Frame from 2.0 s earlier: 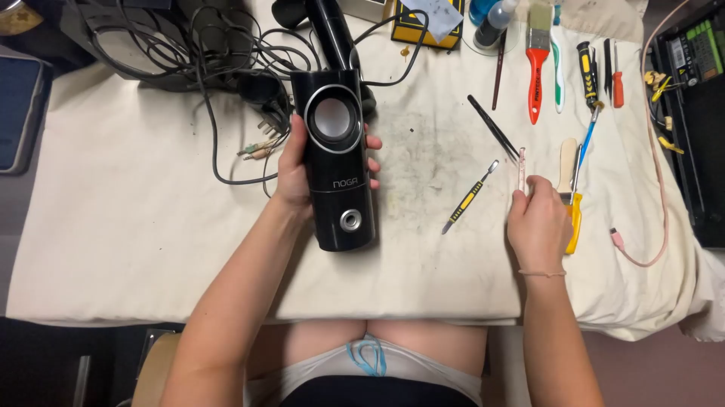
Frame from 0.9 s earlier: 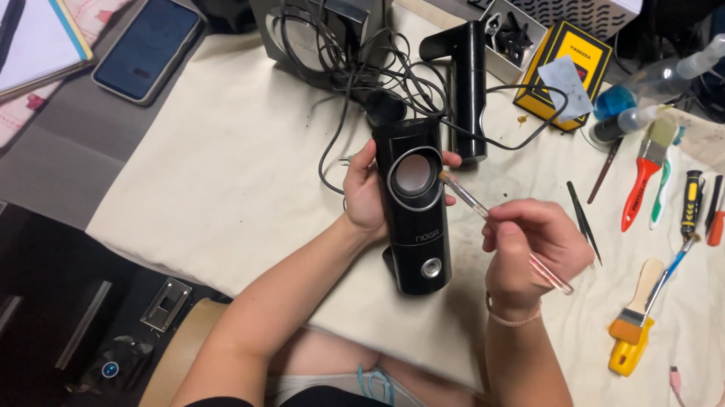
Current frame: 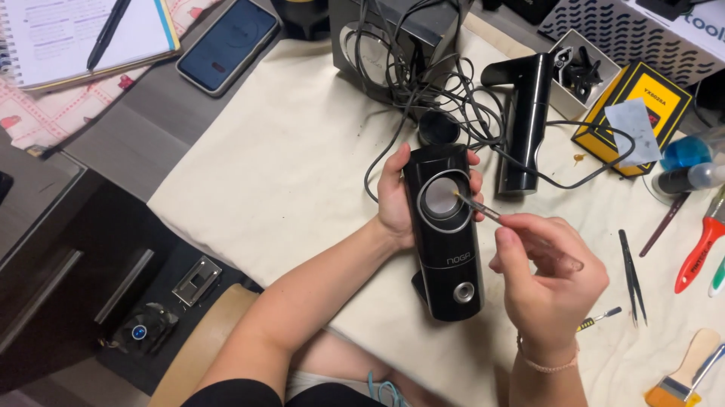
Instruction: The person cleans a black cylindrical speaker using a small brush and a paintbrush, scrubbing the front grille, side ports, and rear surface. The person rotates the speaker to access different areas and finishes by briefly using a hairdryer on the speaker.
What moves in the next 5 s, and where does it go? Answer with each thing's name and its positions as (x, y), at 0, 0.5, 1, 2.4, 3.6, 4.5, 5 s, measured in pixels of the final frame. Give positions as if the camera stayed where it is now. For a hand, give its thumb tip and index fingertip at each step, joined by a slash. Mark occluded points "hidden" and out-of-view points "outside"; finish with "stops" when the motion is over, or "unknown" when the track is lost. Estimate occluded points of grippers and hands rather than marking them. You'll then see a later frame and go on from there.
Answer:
black cylindrical speaker: (446, 232) (449, 232) (452, 238) (452, 239) (467, 243) (457, 243) (460, 242)
small brush with clear pink handle: (519, 230) (504, 237) (524, 249) (516, 251) (547, 271) (549, 265) (599, 296)
left hand: (407, 146)/(476, 161) (412, 152)/(476, 165) (416, 159)/(483, 177) (418, 161)/(484, 181) (443, 201)/(487, 191) (417, 199)/(489, 189) (456, 310)/(507, 212)
right hand: (505, 227)/(508, 222) (498, 237)/(490, 221) (526, 244)/(510, 237) (511, 246)/(500, 234) (543, 256)/(529, 254) (547, 254)/(529, 245) (583, 274)/(580, 265)

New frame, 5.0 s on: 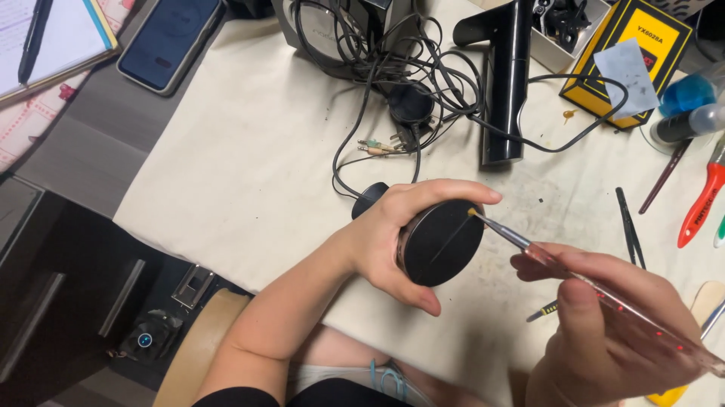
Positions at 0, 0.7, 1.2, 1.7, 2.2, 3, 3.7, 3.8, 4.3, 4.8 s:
black cylindrical speaker: (434, 237) (403, 203) (521, 225) (504, 221) (506, 218) (508, 212) (511, 213) stops
small brush with clear pink handle: (589, 287) (662, 328) (631, 317) (631, 320) (705, 305) (608, 268) (607, 271) (609, 269) (614, 268) (616, 269)
left hand: (434, 314)/(484, 199) (309, 199)/(336, 110) (487, 281)/(456, 197) (439, 255)/(442, 200) (450, 262)/(455, 200) (449, 250)/(473, 197) stops
right hand: (570, 266)/(567, 251) (657, 308)/(699, 306) (645, 318)/(672, 321) (622, 327)/(628, 336) (694, 288)/(684, 290) (598, 246)/(586, 233) (596, 243)/(585, 235) (597, 241)/(585, 231) (597, 241)/(584, 239) (599, 239)/(591, 231)

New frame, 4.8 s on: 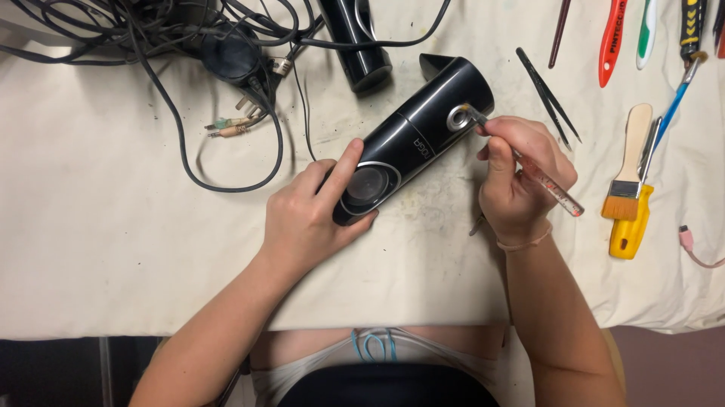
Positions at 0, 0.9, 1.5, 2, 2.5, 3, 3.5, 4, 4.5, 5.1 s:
small brush with clear pink handle: (523, 162) (577, 114) stops
blue-handled paintbrush: (669, 107) (678, 101) (597, 105) (543, 175) (572, 143) (448, 235) (440, 225) (434, 231) (443, 219) (447, 242)
left hand: (370, 206)/(359, 145) (377, 208)/(342, 132) (372, 208)/(355, 140) (374, 203)/(359, 138) (370, 212)/(347, 134) (381, 217)/(348, 137) (381, 220)/(351, 140) (383, 221)/(352, 140) (383, 223)/(355, 137) (374, 210)/(363, 153)
right hand: (496, 134)/(490, 125) (672, 122)/(659, 145) (564, 114)/(545, 120) (509, 143)/(504, 142) (482, 131)/(467, 132) (399, 189)/(385, 177) (401, 192)/(391, 187) (394, 211)/(379, 211) (409, 193)/(391, 184) (390, 210)/(382, 196)

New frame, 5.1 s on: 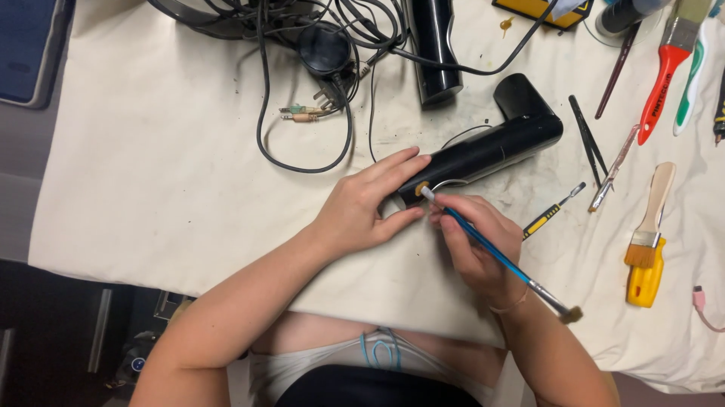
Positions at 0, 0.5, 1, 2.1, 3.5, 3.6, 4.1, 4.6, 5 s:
black cylindrical speaker: (478, 156) (481, 156) (486, 154) (489, 157) (476, 144) (475, 140) (463, 137) (454, 129) (452, 139)
blue-handled paintbrush: (496, 252) (465, 269) (503, 251) (662, 153) (598, 197) (569, 207) (545, 229) (524, 234) (589, 221)
left hand: (425, 213)/(429, 159) (426, 214)/(434, 168) (429, 213)/(437, 167) (426, 212)/(434, 173) (417, 196)/(420, 146) (415, 191)/(417, 142) (393, 181)/(394, 137) (405, 206)/(377, 127) (399, 206)/(385, 135)
right hand: (446, 214)/(440, 200) (413, 229)/(407, 222) (434, 208)/(433, 200) (597, 126)/(578, 131) (531, 139)/(515, 137) (501, 155)/(485, 156) (479, 173)/(469, 169) (458, 186)/(451, 170) (512, 152)/(514, 154)

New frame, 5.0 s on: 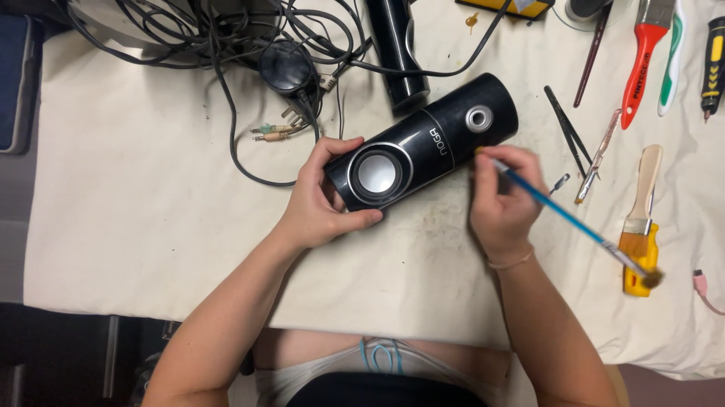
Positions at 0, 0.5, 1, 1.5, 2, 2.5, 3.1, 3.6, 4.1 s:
black cylindrical speaker: (423, 142) (426, 151) (428, 157) (436, 160) (434, 157) (427, 147) (431, 124) (435, 122) (439, 123)
blue-handled paintbrush: (566, 215) (598, 203) (589, 197) (605, 185) (570, 209) (505, 236) (512, 235) (487, 254) (486, 260)
left hand: (376, 215)/(355, 145) (381, 221)/(363, 154) (382, 220)/(367, 157) (390, 219)/(378, 168) (385, 219)/(380, 159) (396, 219)/(372, 149) (392, 211)/(370, 140) (387, 209)/(373, 141) (391, 213)/(377, 146)
right hand: (483, 151)/(486, 152) (522, 138)/(522, 138) (493, 146)/(493, 150) (507, 140)/(506, 142) (510, 163)/(500, 143) (437, 186)/(432, 174) (436, 185)/(422, 177) (408, 206)/(402, 194) (404, 215)/(399, 202)

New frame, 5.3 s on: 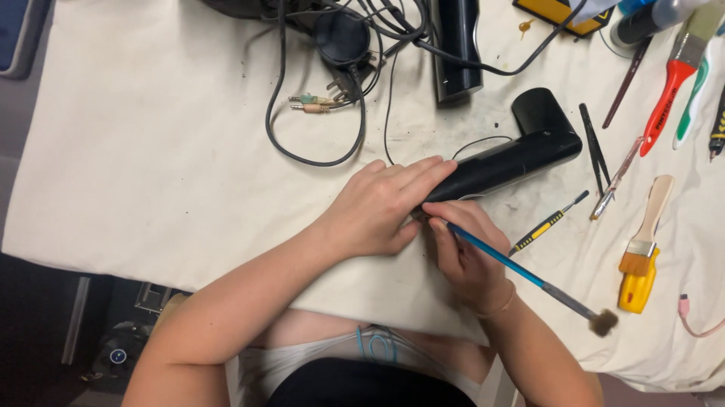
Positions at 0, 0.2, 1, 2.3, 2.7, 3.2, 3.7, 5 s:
black cylindrical speaker: (498, 167) (500, 167) (502, 174) (506, 166) (494, 162) (493, 152) (492, 150) (497, 139)
blue-handled paintbrush: (512, 266) (521, 249) (674, 153) (572, 209) (619, 209) (616, 207) (513, 250) (502, 259)
left hand: (413, 218)/(457, 162) (426, 220)/(447, 166) (437, 221)/(451, 171) (427, 215)/(456, 177) (434, 222)/(434, 158) (441, 222)/(428, 151) (433, 226)/(426, 149) (430, 217)/(411, 146)
right hand: (436, 217)/(428, 203) (438, 210)/(431, 201) (600, 149)/(581, 146) (561, 155)/(561, 146) (576, 164)/(566, 160) (560, 167)/(548, 167) (444, 224)/(441, 219) (436, 216)/(435, 209)

